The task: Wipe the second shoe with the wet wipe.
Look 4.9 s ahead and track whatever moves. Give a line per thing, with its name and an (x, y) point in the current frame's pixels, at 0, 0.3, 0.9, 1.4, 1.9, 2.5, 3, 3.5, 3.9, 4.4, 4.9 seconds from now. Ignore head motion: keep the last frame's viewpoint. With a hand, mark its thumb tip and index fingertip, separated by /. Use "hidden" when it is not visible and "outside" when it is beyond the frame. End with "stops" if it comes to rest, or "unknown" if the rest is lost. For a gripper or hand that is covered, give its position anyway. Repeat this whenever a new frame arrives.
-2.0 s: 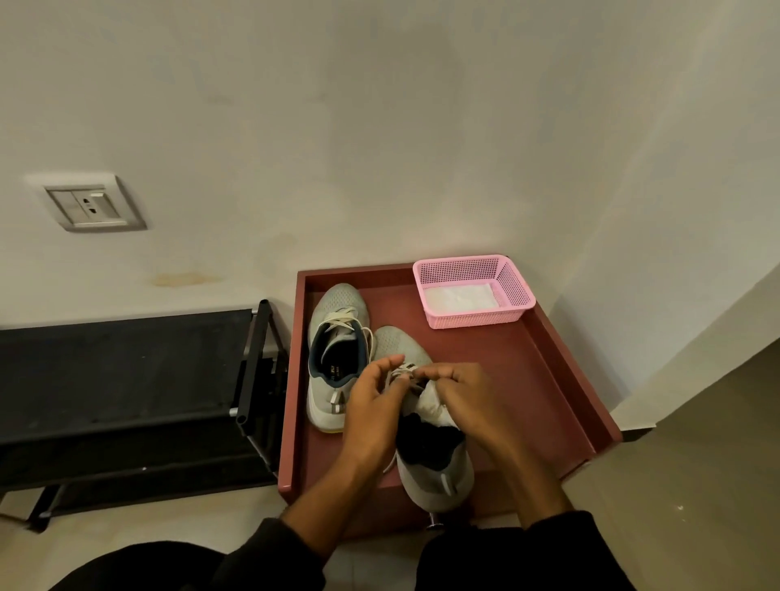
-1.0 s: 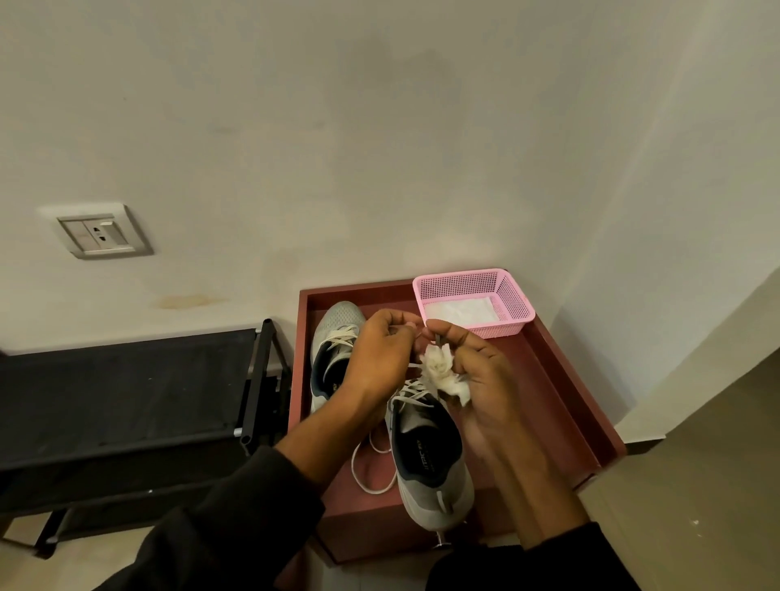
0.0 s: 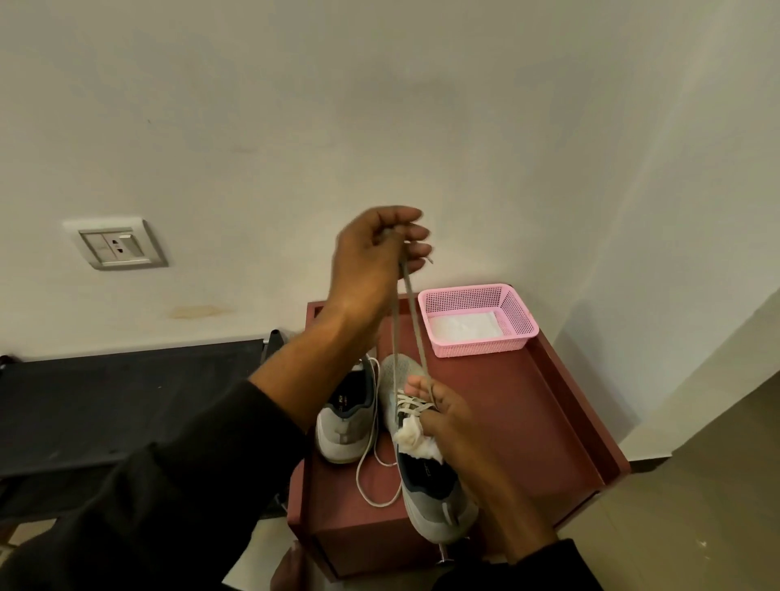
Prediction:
grey sneaker with white laces: (424, 461) (422, 465) (424, 458) (419, 428) (421, 424) (419, 423) (433, 441) (427, 449) (423, 434) (418, 447) (401, 463)
white wet wipe: (416, 439) (412, 442) (422, 425) (483, 397) (481, 394) (482, 387) (470, 393) (470, 380) (447, 379) (433, 405) (393, 437)
left hand: (380, 236)/(403, 218) (282, 312)/(304, 299) (286, 377)/(257, 363) (464, 448)/(454, 454) (485, 483)/(436, 437) (471, 429)/(457, 446) (424, 399)/(436, 419) (415, 431)/(429, 430) (388, 395)/(415, 405) (399, 397)/(412, 407) (390, 388)/(405, 418)
right hand: (417, 420)/(404, 383) (417, 425)/(396, 389) (427, 412)/(417, 374) (491, 399)/(516, 373) (488, 394)/(507, 373) (486, 384)/(510, 370) (474, 389)/(474, 383) (475, 378)/(476, 371) (454, 388)/(450, 364) (451, 417)/(426, 393) (420, 432)/(399, 418)

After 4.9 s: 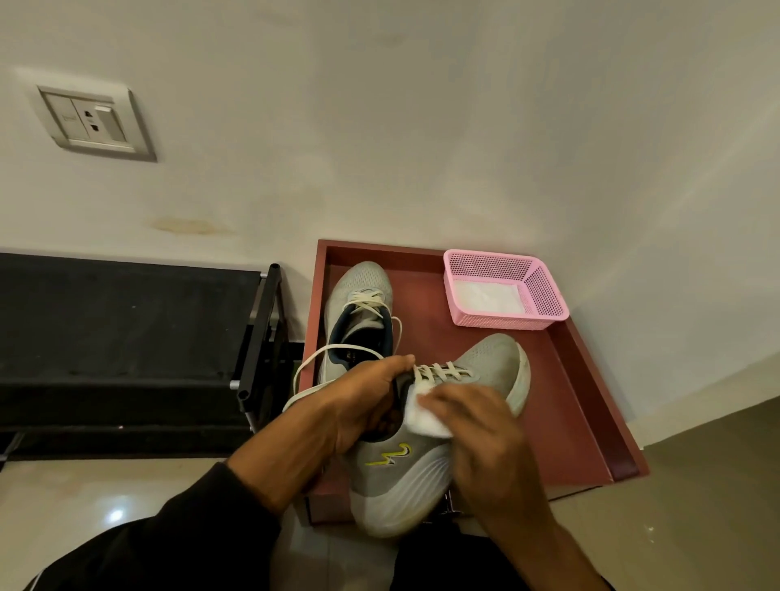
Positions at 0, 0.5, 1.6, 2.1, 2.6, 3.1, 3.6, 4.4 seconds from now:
grey sneaker with white laces: (424, 439) (435, 428) (444, 420) (438, 412) (441, 394) (445, 401) (433, 382) (430, 423)
white wet wipe: (424, 412) (477, 386) (478, 393) (466, 406) (418, 430) (386, 472) (422, 429) (451, 393)
left hand: (422, 355)/(432, 390) (425, 367)/(425, 384) (431, 420)/(438, 391) (436, 380)/(433, 382) (443, 363)/(419, 393) (420, 330)/(448, 380) (421, 329)/(451, 378) (419, 330)/(446, 383)
right hand: (459, 412)/(432, 391) (505, 408)/(480, 374) (498, 412)/(477, 377) (486, 418)/(454, 396) (443, 439)/(420, 405) (407, 457)/(389, 440) (439, 423)/(420, 405) (469, 391)/(444, 372)

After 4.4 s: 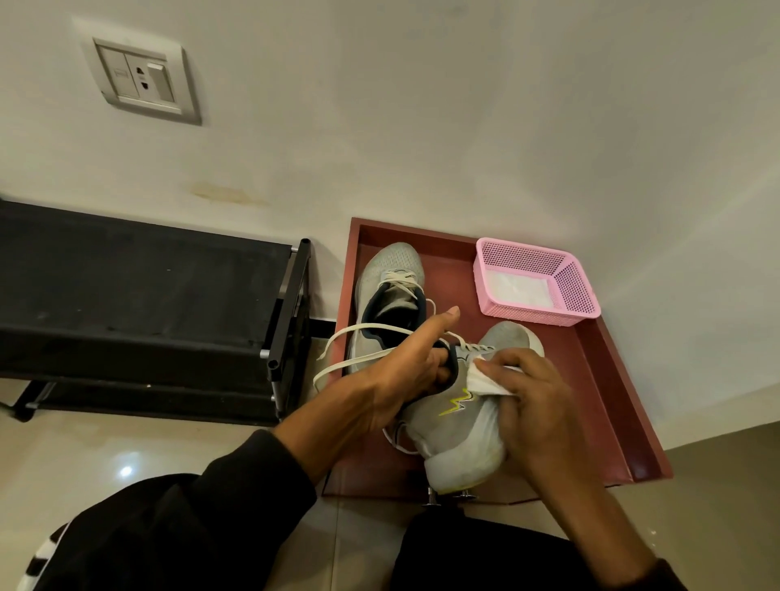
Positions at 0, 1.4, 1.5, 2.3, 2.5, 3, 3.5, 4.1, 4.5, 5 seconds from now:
grey sneaker with white laces: (463, 407) (464, 383) (466, 386) (464, 391) (467, 387) (464, 388) (456, 400) (461, 401) (469, 406) (469, 401)
white wet wipe: (486, 379) (487, 426) (454, 447) (432, 460) (441, 456) (464, 446) (499, 405) (483, 419) (523, 395) (497, 412)
left hand: (462, 314)/(478, 370) (450, 367)/(462, 371) (449, 368)/(460, 372) (447, 374)/(456, 375) (449, 375)/(464, 372) (446, 371)/(453, 375) (446, 372)/(446, 376) (454, 373)/(449, 390) (455, 370)/(451, 387) (454, 365)/(449, 377)
right hand: (505, 378)/(479, 358) (512, 420)/(477, 408) (476, 442)/(449, 434) (446, 458)/(439, 445) (423, 477)/(426, 484) (487, 434)/(451, 425) (513, 423)/(475, 389) (497, 428)/(462, 403) (536, 397)/(507, 377) (532, 418)/(507, 393)

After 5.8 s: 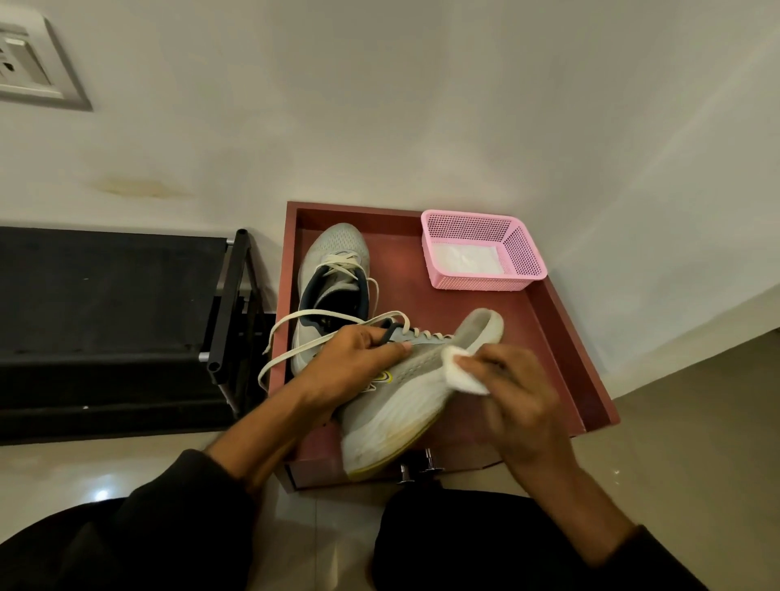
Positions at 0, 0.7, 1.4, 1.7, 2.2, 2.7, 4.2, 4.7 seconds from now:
grey sneaker with white laces: (412, 388) (412, 394) (409, 398) (408, 398) (407, 399) (410, 397) (413, 395) (410, 405)
white wet wipe: (462, 372) (484, 354) (463, 390) (468, 379) (461, 383) (493, 327) (451, 361) (420, 365)
left hand: (409, 346)/(418, 358) (403, 353)/(408, 370) (403, 359)/(398, 378) (397, 362)/(404, 375) (395, 366)/(407, 371) (398, 366)/(409, 369) (395, 344)/(414, 355) (395, 341)/(419, 356)
right hand: (494, 366)/(471, 353) (505, 368)/(485, 347) (485, 381)/(468, 376) (484, 381)/(467, 373) (488, 376)/(469, 369) (504, 334)/(488, 315) (464, 363)/(449, 345) (428, 371)/(408, 353)

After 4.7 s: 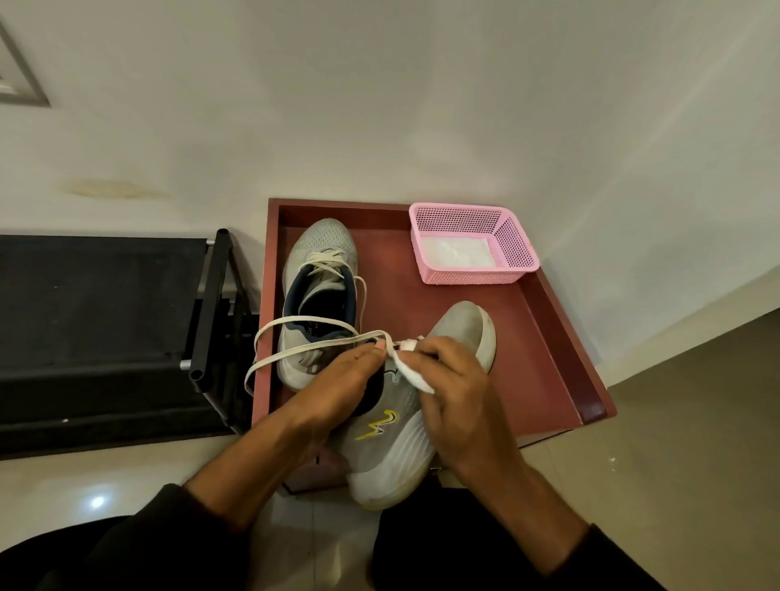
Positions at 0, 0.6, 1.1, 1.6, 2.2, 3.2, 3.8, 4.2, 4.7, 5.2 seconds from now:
grey sneaker with white laces: (402, 408) (407, 404) (407, 400) (397, 402) (406, 382) (400, 404) stops
white wet wipe: (411, 367) (417, 360) (424, 362) (429, 372) (354, 449) (454, 354) (468, 333) (464, 326) (458, 326) (428, 379)
left hand: (384, 342)/(410, 357) (383, 340)/(405, 354) (382, 340)/(401, 357) (369, 333)/(384, 357) (367, 332)/(380, 355) (381, 337)/(375, 368) (380, 338)/(389, 364) (377, 339)/(388, 363) (377, 336)/(383, 363) (381, 333)/(377, 366)
right hand: (420, 373)/(399, 355) (436, 366)/(408, 353) (450, 374)/(426, 354) (438, 378)/(419, 364) (387, 412)/(370, 409) (471, 360)/(449, 350) (492, 333)/(467, 322) (489, 329)/(460, 318) (480, 331)/(453, 324) (461, 375)/(436, 369)

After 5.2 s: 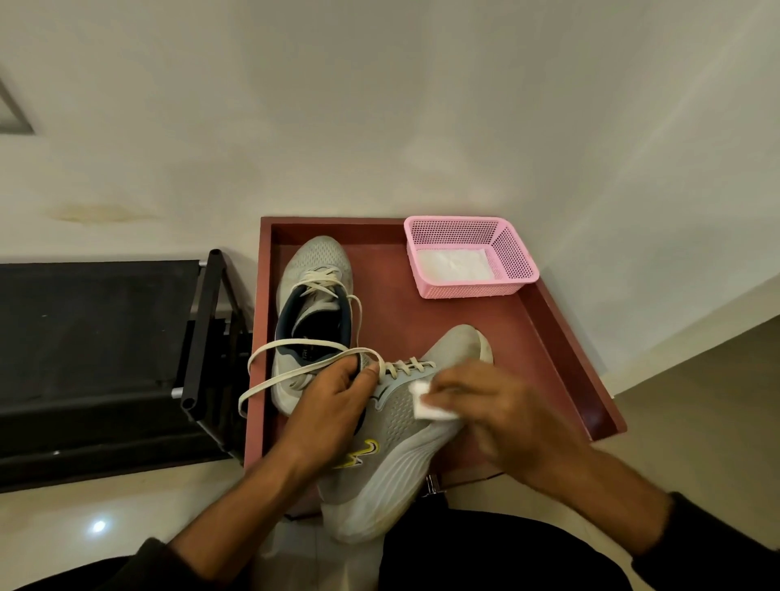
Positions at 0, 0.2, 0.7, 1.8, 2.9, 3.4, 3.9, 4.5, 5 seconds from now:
grey sneaker with white laces: (397, 426) (403, 428) (408, 429) (423, 421) (439, 438) (445, 444) (424, 436) (421, 440) (416, 432)
white wet wipe: (429, 402) (468, 355) (478, 352) (482, 365) (478, 339) (492, 355) (470, 350) (429, 377) (474, 359)
left hand: (378, 356)/(375, 390) (382, 356)/(380, 388) (389, 358)/(388, 389) (414, 387)/(423, 400) (438, 380)/(472, 398) (461, 394)/(487, 410) (473, 400)/(482, 417) (478, 445)/(476, 435) (462, 426)/(461, 422)
right hand: (463, 397)/(436, 390) (490, 356)/(467, 348) (504, 363)/(479, 345) (489, 375)/(473, 348) (487, 347)/(480, 323) (507, 369)/(501, 345) (482, 358)/(463, 344) (440, 383)/(424, 377) (499, 365)/(484, 347)

